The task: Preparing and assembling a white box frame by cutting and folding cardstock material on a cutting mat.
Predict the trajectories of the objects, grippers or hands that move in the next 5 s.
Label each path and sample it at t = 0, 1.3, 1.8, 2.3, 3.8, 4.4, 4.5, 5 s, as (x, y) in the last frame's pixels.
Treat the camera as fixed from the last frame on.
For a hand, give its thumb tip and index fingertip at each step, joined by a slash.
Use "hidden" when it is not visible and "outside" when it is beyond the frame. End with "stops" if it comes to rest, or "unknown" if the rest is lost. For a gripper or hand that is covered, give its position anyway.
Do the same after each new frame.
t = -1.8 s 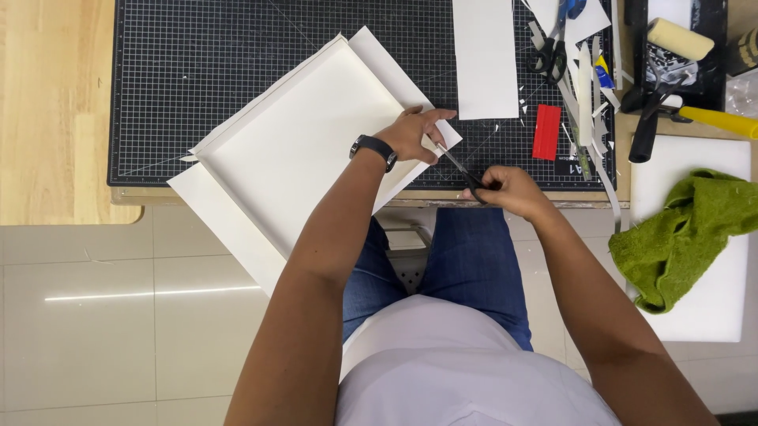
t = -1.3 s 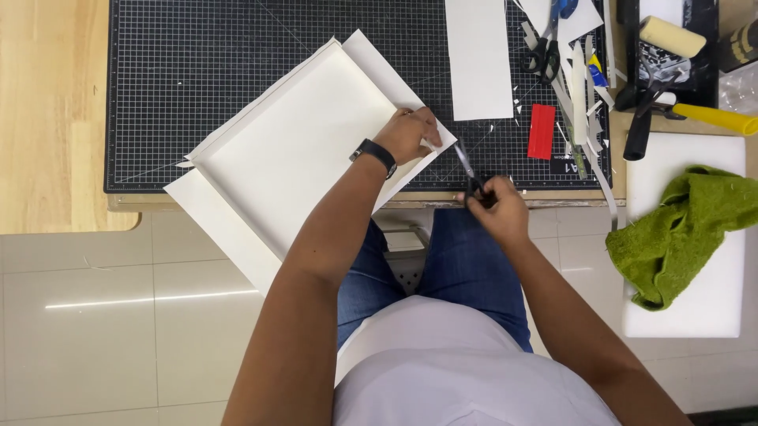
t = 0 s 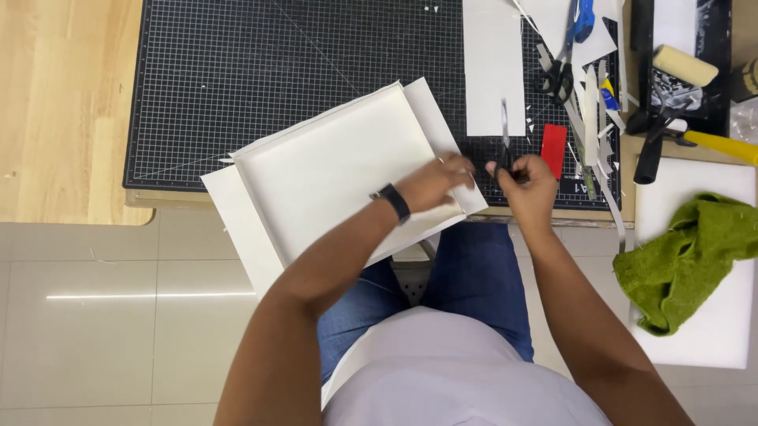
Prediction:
white cardstock box tray: (343, 183) (347, 185) (334, 169) (311, 142) (335, 146) (308, 140) (300, 134) (308, 139)
small black-handled scissors: (506, 147) (420, 90) (482, 109) (476, 188) (441, 225) (531, 154) (525, 155) (503, 143)
left hand: (453, 202)/(470, 186) (396, 81)/(396, 27) (433, 141)/(428, 113) (428, 200)/(413, 189) (414, 229)/(412, 223) (336, 254)/(338, 244) (312, 257)/(325, 228) (378, 182)/(391, 145)
right hand: (495, 166)/(513, 172) (423, 122)/(448, 130) (470, 132)/(478, 146) (472, 207)/(482, 207) (434, 228)/(457, 211) (517, 169)/(539, 172) (516, 173)/(538, 167) (539, 151)/(564, 139)

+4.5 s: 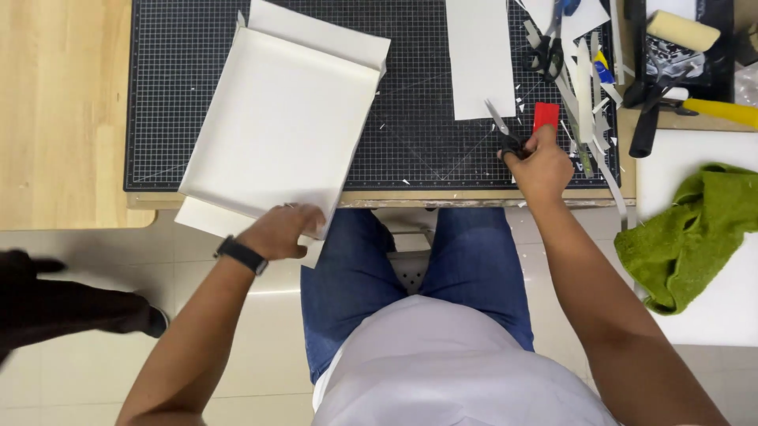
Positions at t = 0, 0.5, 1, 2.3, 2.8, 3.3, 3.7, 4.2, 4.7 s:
white cardstock box tray: (288, 130) (297, 135) (277, 131) (279, 136) (278, 135) (276, 135) (276, 136) (309, 170) (313, 180)
small black-handled scissors: (507, 135) (488, 124) stops
red plastic squeegee: (546, 123) (544, 125) (463, 130) (393, 184) (391, 180) (388, 164) (390, 168) (406, 115) (392, 89)
left hand: (307, 251)/(319, 222) (371, 173)/(381, 135) (360, 208)/(360, 160) (371, 156)/(355, 140) (370, 156)/(358, 142) (368, 155)/(358, 140) (368, 155)/(359, 140) (381, 139)/(370, 107) (361, 81)/(367, 74)
right hand: (509, 155)/(530, 148) (534, 132)/(559, 118) (463, 131)/(474, 120) (389, 183)/(395, 171) (389, 179)/(394, 166) (387, 170)/(396, 157) (388, 174)/(398, 161) (404, 115)/(414, 102) (392, 91)/(395, 82)

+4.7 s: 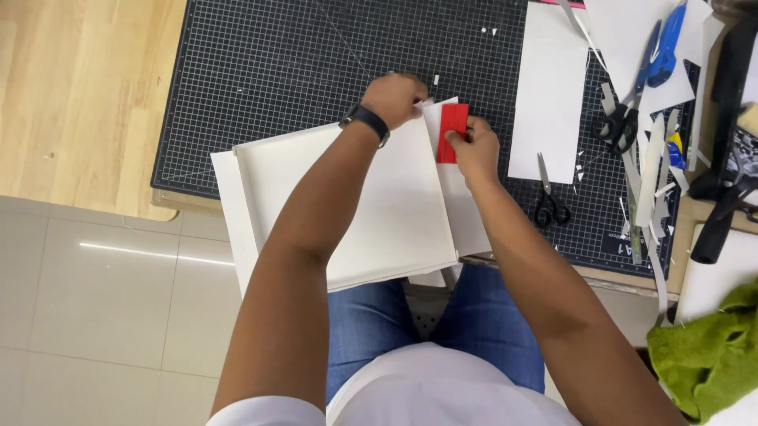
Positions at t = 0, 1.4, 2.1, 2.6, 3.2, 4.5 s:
white cardstock box tray: (346, 201) (342, 189) (358, 180) stops
small black-handled scissors: (547, 192) (547, 192) (550, 204) (532, 261) (500, 271) (524, 260)
red plastic squeegee: (452, 133) (569, 146) (611, 186) stops
left hand: (417, 110)/(424, 103) (396, 88)/(425, 34) (472, 215)/(514, 198) (472, 235)/(507, 183) (465, 227)/(505, 190) (466, 211)/(495, 202)
right hand: (449, 131)/(454, 121) (569, 146)/(580, 128) (547, 216)/(565, 212) (528, 271)/(542, 262) (500, 283)/(518, 274) (510, 265)/(522, 272)

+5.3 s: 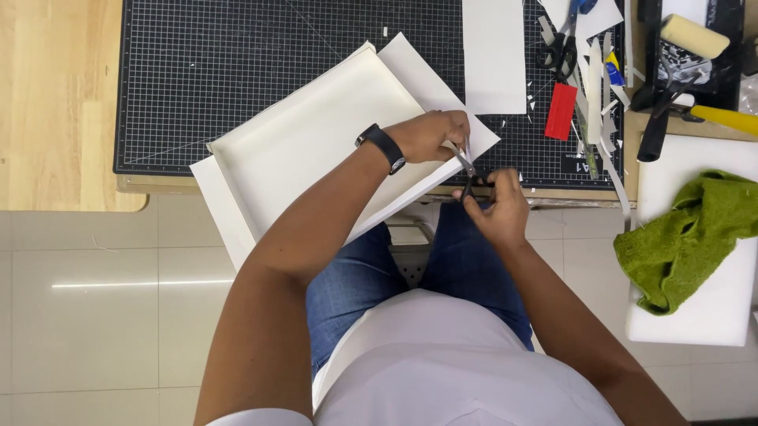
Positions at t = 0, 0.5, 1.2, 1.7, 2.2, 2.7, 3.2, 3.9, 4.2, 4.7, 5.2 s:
white cardstock box tray: (335, 151) (345, 156) (346, 172) (348, 175) (346, 171) (343, 163) (294, 116) (309, 109) (319, 113) (322, 116) (331, 102)
small black-handled scissors: (471, 173) (502, 162) (424, 97) (413, 87) (431, 77) (480, 97) (487, 159) (444, 191) (435, 189) (432, 187) (506, 128)
left hand: (457, 158)/(463, 156) (466, 177)/(472, 176) (387, 72)/(384, 11) (393, 63)/(388, 18) (393, 63)/(382, 4) (428, 104)/(412, 79) (400, 192)/(397, 164) (406, 184)/(401, 180) (410, 191)/(406, 186) (411, 197)/(405, 191) (424, 176)/(420, 169)
right hand: (463, 194)/(488, 182) (484, 181)/(498, 187) (419, 124)/(448, 121) (407, 108)/(440, 108) (422, 92)/(447, 102) (468, 112)/(476, 127) (480, 178)/(493, 180) (452, 212)/(462, 192) (445, 205)/(460, 182) (437, 196)/(456, 177) (502, 147)/(523, 148)

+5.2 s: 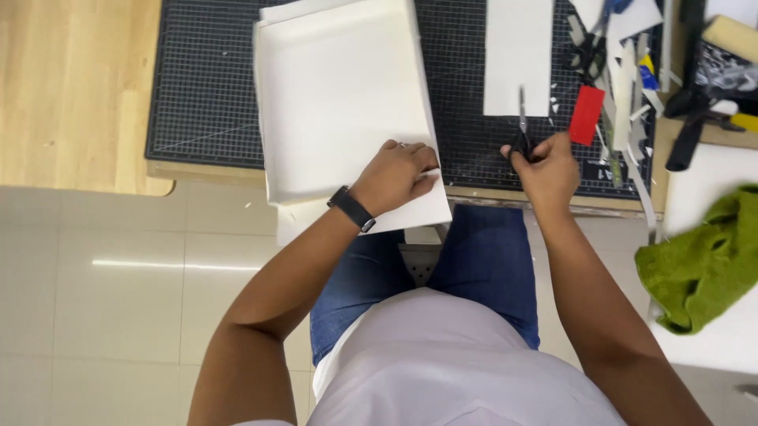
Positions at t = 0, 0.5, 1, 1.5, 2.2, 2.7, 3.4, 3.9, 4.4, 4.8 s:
white cardstock box tray: (345, 101) (336, 98) stops
red plastic squeegee: (586, 115) (586, 111) (592, 108) (463, 131) stops
left hand: (434, 178)/(431, 170) (440, 139)/(443, 126) (435, 131)/(447, 127) stops
right hand: (518, 151)/(540, 153) (568, 121)/(599, 113) (577, 119)/(594, 119) (450, 127)/(465, 124) (455, 129)/(466, 130) (450, 126)/(462, 124) stops

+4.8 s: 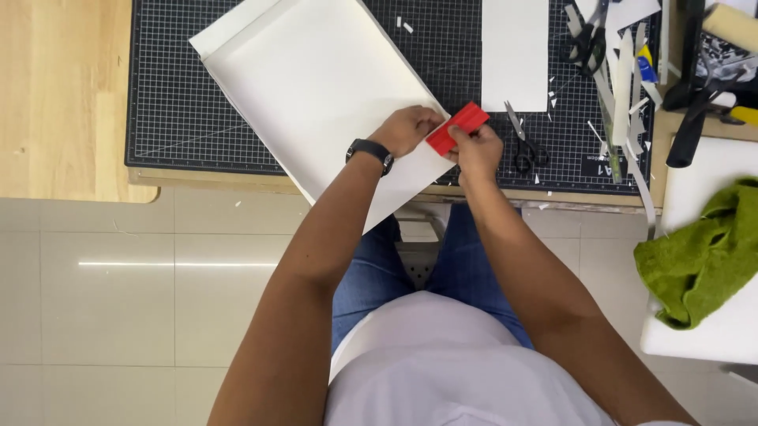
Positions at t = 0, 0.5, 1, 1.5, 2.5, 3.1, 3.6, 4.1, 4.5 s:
white cardstock box tray: (324, 91) (324, 89) (324, 86) (322, 89) (352, 76) stops
red plastic squeegee: (457, 129) (457, 127) (461, 123) (497, 119) (434, 185) (431, 185) (441, 189) (551, 153) (555, 158)
left hand: (429, 125)/(444, 121) (430, 123)/(442, 121) (431, 121)/(444, 120) (420, 125)/(438, 123) (400, 189)/(413, 161) (399, 187)/(417, 165) (399, 185)/(415, 164) (413, 168)/(429, 149) (393, 167)/(406, 148)
right hand: (449, 124)/(460, 122) (447, 122)/(462, 119) (453, 118)/(467, 115) (490, 114)/(502, 111) (429, 186)/(435, 181) (425, 184)/(430, 180) (436, 191)/(445, 182) (548, 150)/(580, 128) (445, 171)/(446, 166)

